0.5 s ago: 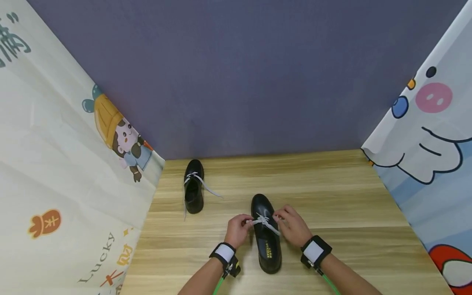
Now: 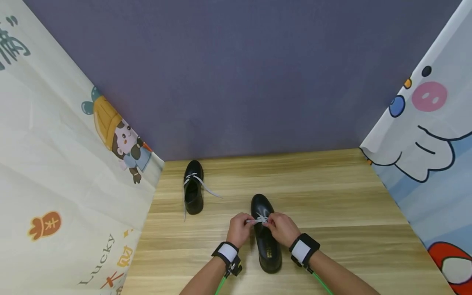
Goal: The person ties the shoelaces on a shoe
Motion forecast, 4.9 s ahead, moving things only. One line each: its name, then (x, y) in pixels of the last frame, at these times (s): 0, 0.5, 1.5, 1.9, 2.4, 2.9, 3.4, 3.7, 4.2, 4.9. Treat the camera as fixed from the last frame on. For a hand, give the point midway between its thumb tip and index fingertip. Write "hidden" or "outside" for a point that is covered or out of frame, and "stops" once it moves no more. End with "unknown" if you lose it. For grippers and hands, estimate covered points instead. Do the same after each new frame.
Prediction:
right hand: (269, 227) (273, 230) (277, 230) (281, 230) (287, 231) (272, 214) (265, 213) (270, 207) (275, 233) (279, 230)

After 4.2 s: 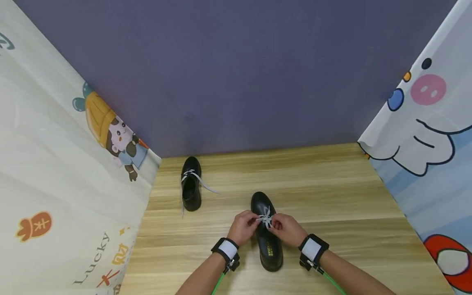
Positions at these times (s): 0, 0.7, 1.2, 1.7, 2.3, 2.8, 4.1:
left hand: (263, 222) (260, 222) (257, 225) (253, 226) (259, 222) (257, 223) (246, 217)
right hand: (273, 230) (277, 227) (279, 227) (282, 227) (273, 227) (275, 228) (250, 239)

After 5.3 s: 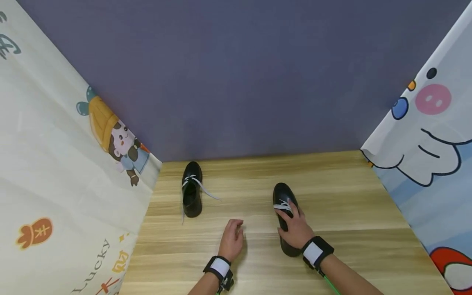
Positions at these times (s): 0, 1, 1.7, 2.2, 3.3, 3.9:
black leather shoe with white laces: (288, 219) (323, 195) (340, 187) (342, 187) (341, 185) (342, 189)
left hand: (244, 228) (239, 226) (234, 225) (231, 224) (219, 214) (204, 189)
right hand: (281, 221) (324, 193) (340, 185) (341, 184) (345, 191) (319, 190)

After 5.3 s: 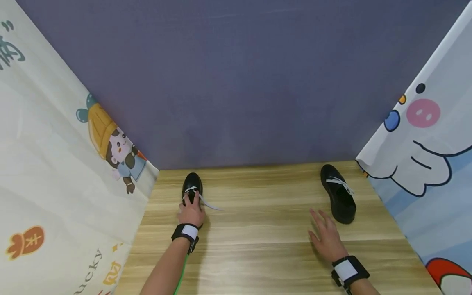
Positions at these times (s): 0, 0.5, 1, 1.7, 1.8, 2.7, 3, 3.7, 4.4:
black leather shoe with white laces: (192, 202) (198, 208) (213, 215) (241, 229) (243, 231) (268, 241) stops
left hand: (200, 201) (209, 208) (224, 216) (256, 234) (259, 236) (285, 248) (269, 230) (267, 229) (265, 237)
right hand: (314, 223) (313, 223) (312, 224) (306, 223) (306, 222) (305, 217) (299, 218) (280, 228) (279, 232)

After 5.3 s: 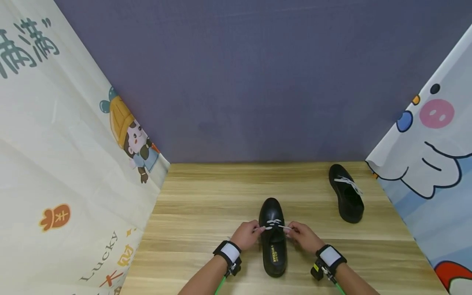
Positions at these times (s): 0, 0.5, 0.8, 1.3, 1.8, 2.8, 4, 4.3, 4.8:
left hand: (264, 234) (253, 226) (251, 225) (255, 216) (249, 206) (274, 210) stops
right hand: (290, 234) (305, 227) (305, 226) (304, 221) (309, 212) (280, 215) (278, 212) (276, 216) (278, 217)

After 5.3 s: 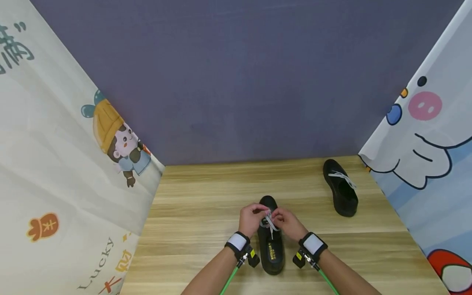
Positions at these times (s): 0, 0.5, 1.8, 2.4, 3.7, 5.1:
left hand: (272, 211) (271, 214) (265, 216) (249, 224) (246, 229) (255, 230)
right hand: (274, 220) (272, 224) (276, 230) (306, 215) (316, 215) (291, 234)

